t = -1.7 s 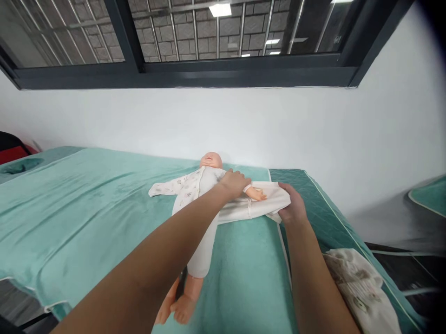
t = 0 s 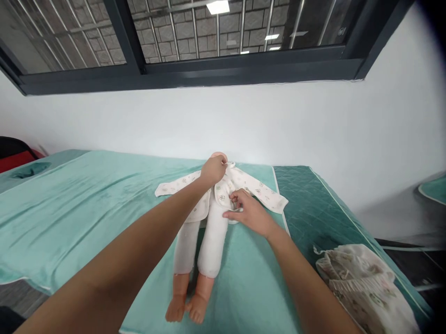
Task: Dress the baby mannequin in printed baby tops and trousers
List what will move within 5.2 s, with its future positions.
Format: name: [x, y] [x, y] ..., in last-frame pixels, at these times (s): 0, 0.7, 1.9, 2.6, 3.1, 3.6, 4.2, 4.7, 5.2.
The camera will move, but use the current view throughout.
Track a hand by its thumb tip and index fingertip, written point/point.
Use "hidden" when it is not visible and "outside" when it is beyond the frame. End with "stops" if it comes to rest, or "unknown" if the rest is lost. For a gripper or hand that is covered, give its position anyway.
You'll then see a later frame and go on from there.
printed baby top: [222, 190] [222, 189] [215, 193] [219, 193] [220, 194] [220, 193] [213, 193] [213, 195] [217, 193]
left hand: [225, 164]/[226, 165] [228, 178]/[229, 171] [170, 206]/[171, 202] [171, 209]/[175, 205] [171, 209]/[176, 206] [171, 210]/[177, 207] [172, 197]/[169, 183] [163, 192]/[165, 180] [161, 193]/[164, 181]
right hand: [225, 213]/[230, 202] [215, 220]/[211, 206] [272, 199]/[280, 195] [274, 194]/[276, 187] [269, 195]/[273, 185] [281, 192]/[287, 186] [234, 228]/[237, 224] [245, 233]/[237, 211] [236, 232]/[225, 210]

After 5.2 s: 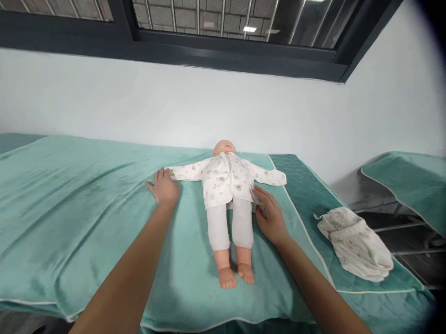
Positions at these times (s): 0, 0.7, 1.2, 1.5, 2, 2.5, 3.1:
left hand: [169, 182]/[170, 169] [183, 179]/[186, 166] [183, 180]/[185, 167] [183, 180]/[186, 167] [184, 179]/[186, 167] [184, 182]/[187, 168] [205, 210]/[209, 203]
right hand: [260, 208]/[252, 189] [252, 193]/[247, 180] [217, 155]/[217, 153] [225, 154]/[223, 149] [245, 200]/[236, 187] [254, 218]/[257, 205] [256, 207]/[259, 206]

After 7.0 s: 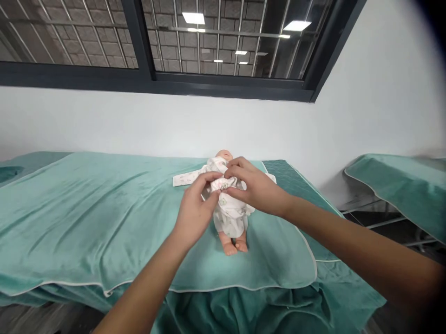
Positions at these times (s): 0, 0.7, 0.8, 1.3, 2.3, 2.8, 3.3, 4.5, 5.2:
printed baby trousers: [230, 199] [239, 248] [243, 244] [246, 240] [238, 226] [239, 243] [235, 251] [239, 258] [242, 253]
left hand: [220, 190]/[223, 176] [237, 191]/[237, 186] [235, 189]/[237, 188] [243, 219]/[248, 208] [240, 197]/[241, 190] [242, 223]/[243, 220] unknown
right hand: [228, 190]/[223, 181] [248, 159]/[244, 168] [247, 172]/[245, 177] [260, 175]/[243, 180] [246, 215]/[235, 214] [251, 230]/[244, 228] [247, 234]/[240, 233] [251, 240]/[242, 242] [257, 234]/[247, 234]

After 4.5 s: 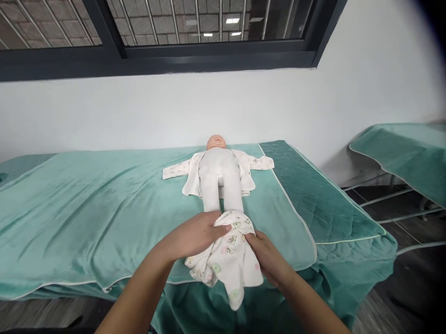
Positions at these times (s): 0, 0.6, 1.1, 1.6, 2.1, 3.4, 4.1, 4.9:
printed baby top: [219, 170] [219, 170] [219, 170] [219, 170] [219, 170] [219, 170] [221, 163] [221, 159]
printed baby trousers: [229, 252] [231, 247] [228, 231] [228, 212] [227, 204] stops
left hand: [231, 224]/[235, 228] [234, 220]/[235, 226] [240, 213]/[243, 208] [228, 186]/[229, 183] [222, 174]/[224, 170] [191, 183]/[187, 181] [199, 176]/[200, 176] [203, 165]/[202, 161]
right hand: [241, 232]/[233, 234] [248, 225]/[239, 224] [254, 206]/[249, 208] unknown

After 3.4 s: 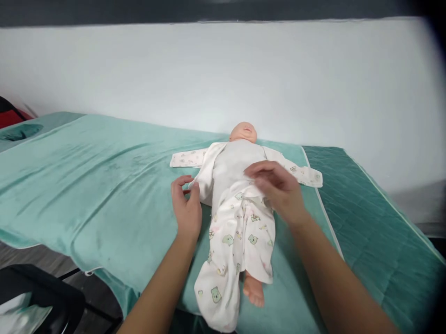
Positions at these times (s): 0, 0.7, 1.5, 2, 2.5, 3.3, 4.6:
printed baby top: [239, 168] [246, 166] [246, 160] [245, 157] [246, 157] [245, 163] [247, 160]
printed baby trousers: [236, 243] [236, 243] [236, 243] [236, 243] [236, 243] [236, 243] [243, 229]
left hand: [197, 184]/[193, 180] [209, 178]/[211, 177] [220, 161]/[220, 155] [216, 160]/[217, 158] [223, 167]/[221, 167] [196, 168]/[195, 165] [239, 189]/[232, 190]
right hand: [255, 179]/[253, 173] [280, 171]/[278, 180] [274, 166]/[267, 164] [283, 167]/[280, 167] [273, 170]/[272, 172] [291, 187]/[289, 183] [240, 179]/[243, 182]

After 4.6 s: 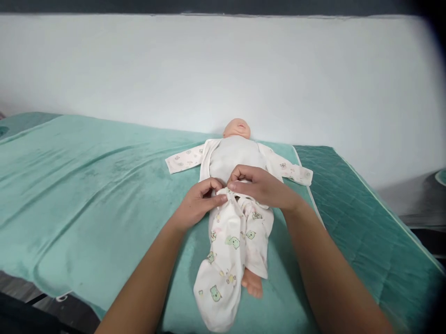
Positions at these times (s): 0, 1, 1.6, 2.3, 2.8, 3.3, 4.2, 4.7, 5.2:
printed baby trousers: [233, 243] [234, 229] [235, 217] [237, 234] [242, 253] [237, 261] [237, 253] [231, 253] [231, 243]
left hand: [229, 197]/[221, 199] [223, 184]/[221, 185] [236, 198]/[232, 190] [227, 213]/[236, 216] [241, 276]/[244, 258] [219, 308]/[218, 292] [215, 261]/[217, 260] [208, 244]/[202, 239] [214, 258]/[214, 268]
right hand: [229, 187]/[234, 190] [230, 186]/[230, 185] [234, 180]/[235, 179] [233, 210]/[234, 201] [234, 226]/[232, 216] [231, 251]/[239, 239] [232, 240]/[235, 227] [232, 242]/[234, 226] [225, 228]/[241, 221]

